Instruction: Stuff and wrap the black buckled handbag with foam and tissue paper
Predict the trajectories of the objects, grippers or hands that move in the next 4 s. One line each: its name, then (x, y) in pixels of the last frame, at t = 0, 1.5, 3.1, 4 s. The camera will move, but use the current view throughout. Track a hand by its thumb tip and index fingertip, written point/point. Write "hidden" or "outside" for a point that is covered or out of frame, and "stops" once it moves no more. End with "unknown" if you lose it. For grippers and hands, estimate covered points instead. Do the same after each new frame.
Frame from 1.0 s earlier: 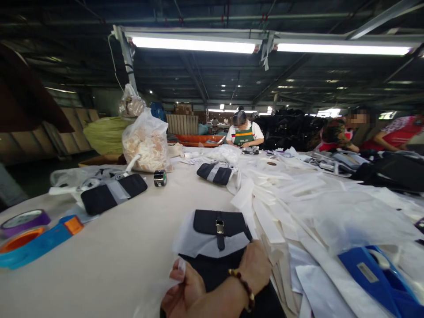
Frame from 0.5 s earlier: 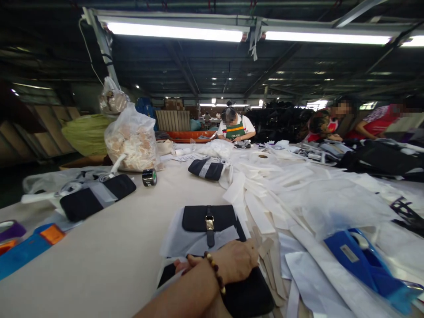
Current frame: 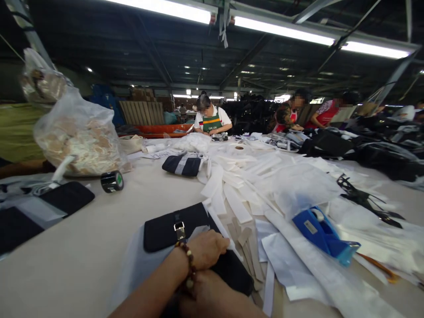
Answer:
white tissue paper strip: hidden (200, 264) (215, 267) (219, 253)
left hand: (223, 252)/(225, 252) (160, 302)/(172, 284) (177, 302)/(187, 300) (205, 289)/(201, 266)
right hand: (177, 297)/(171, 294) (222, 263)/(225, 262) (224, 250)/(220, 249) (237, 247)/(235, 247)

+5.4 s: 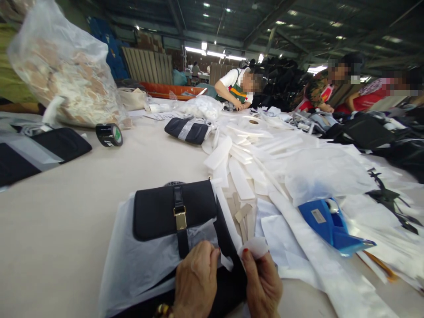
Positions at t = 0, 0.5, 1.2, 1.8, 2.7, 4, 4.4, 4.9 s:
white tissue paper strip: (229, 262) (234, 266) (244, 256) (256, 253) (242, 264) (236, 268) (234, 276) (228, 274)
left hand: (212, 250)/(213, 264) (218, 255)/(219, 269) (230, 289)/(239, 275) (227, 283)/(240, 267) (230, 283)/(240, 270) (220, 268)/(232, 267) (216, 265)/(229, 260) (199, 289)/(218, 278)
right hand: (244, 256)/(242, 250) (253, 268)/(244, 260) (241, 256)/(240, 255) (263, 257)/(261, 254) (244, 284)/(236, 276) (232, 271)/(224, 272) (229, 272)/(219, 263) (229, 276)/(221, 261)

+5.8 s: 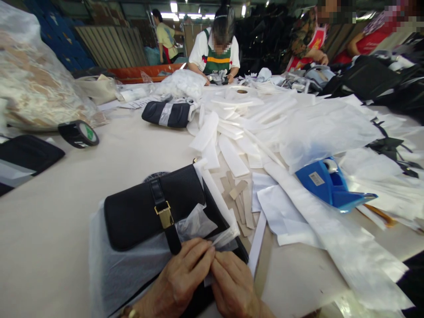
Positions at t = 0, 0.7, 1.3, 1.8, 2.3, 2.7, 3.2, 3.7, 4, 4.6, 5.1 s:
white tissue paper strip: (215, 247) (214, 249) (213, 252) (202, 249) (191, 253) (178, 263) (177, 263) (179, 262) (183, 259) (174, 266) (177, 265)
left hand: (201, 268)/(215, 253) (196, 263)/(207, 259) (189, 296)/(198, 292) (180, 283)/(189, 281) (189, 277)/(190, 277) outside/(177, 289) (149, 314)/(169, 282) (161, 303)/(177, 272) (165, 283)/(178, 259) (135, 298)/(155, 291) (144, 291)/(158, 294)
right hand: (219, 272)/(203, 258) (234, 252)/(222, 249) (240, 252)/(227, 248) (226, 245)/(216, 245) (196, 251)/(191, 252) (192, 244)/(194, 254) (193, 245)/(197, 257) stops

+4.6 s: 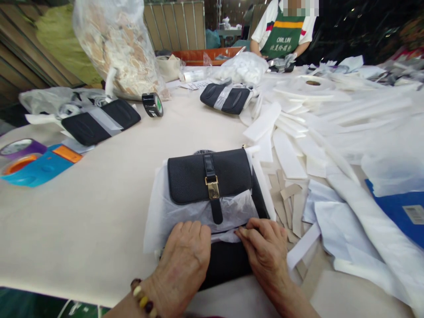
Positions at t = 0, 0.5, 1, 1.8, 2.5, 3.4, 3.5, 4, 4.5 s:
white tissue paper strip: (224, 237) (226, 236) (229, 236) (229, 236) (229, 238) (238, 246) (237, 245) (234, 243) (237, 247)
left hand: (193, 246)/(206, 249) (198, 244)/(208, 252) (208, 242)/(216, 248) (208, 238)/(218, 244) (209, 237)/(217, 246) (219, 242)/(218, 253) (219, 241)/(218, 253) (218, 244)/(218, 256) (218, 251)/(221, 251)
right hand: (243, 228)/(243, 238) (244, 227)/(242, 238) (244, 227)/(242, 237) (244, 229)/(242, 237) (233, 249)/(235, 236) (262, 254)/(259, 254) (259, 252)/(256, 250) (254, 244)/(246, 239) (253, 233)/(248, 233)

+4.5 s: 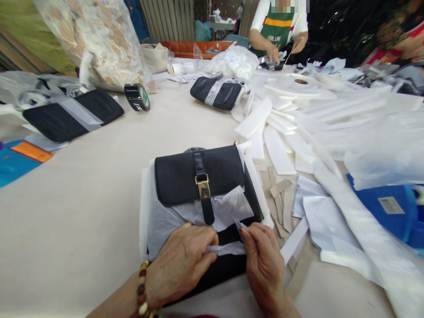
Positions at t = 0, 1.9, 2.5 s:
white tissue paper strip: (229, 248) (250, 246) (235, 236)
left hand: (210, 253)/(213, 253) (224, 242)/(215, 255) (217, 228)/(218, 239)
right hand: (245, 233)/(240, 233) (304, 259)/(299, 254) (240, 255)/(232, 247)

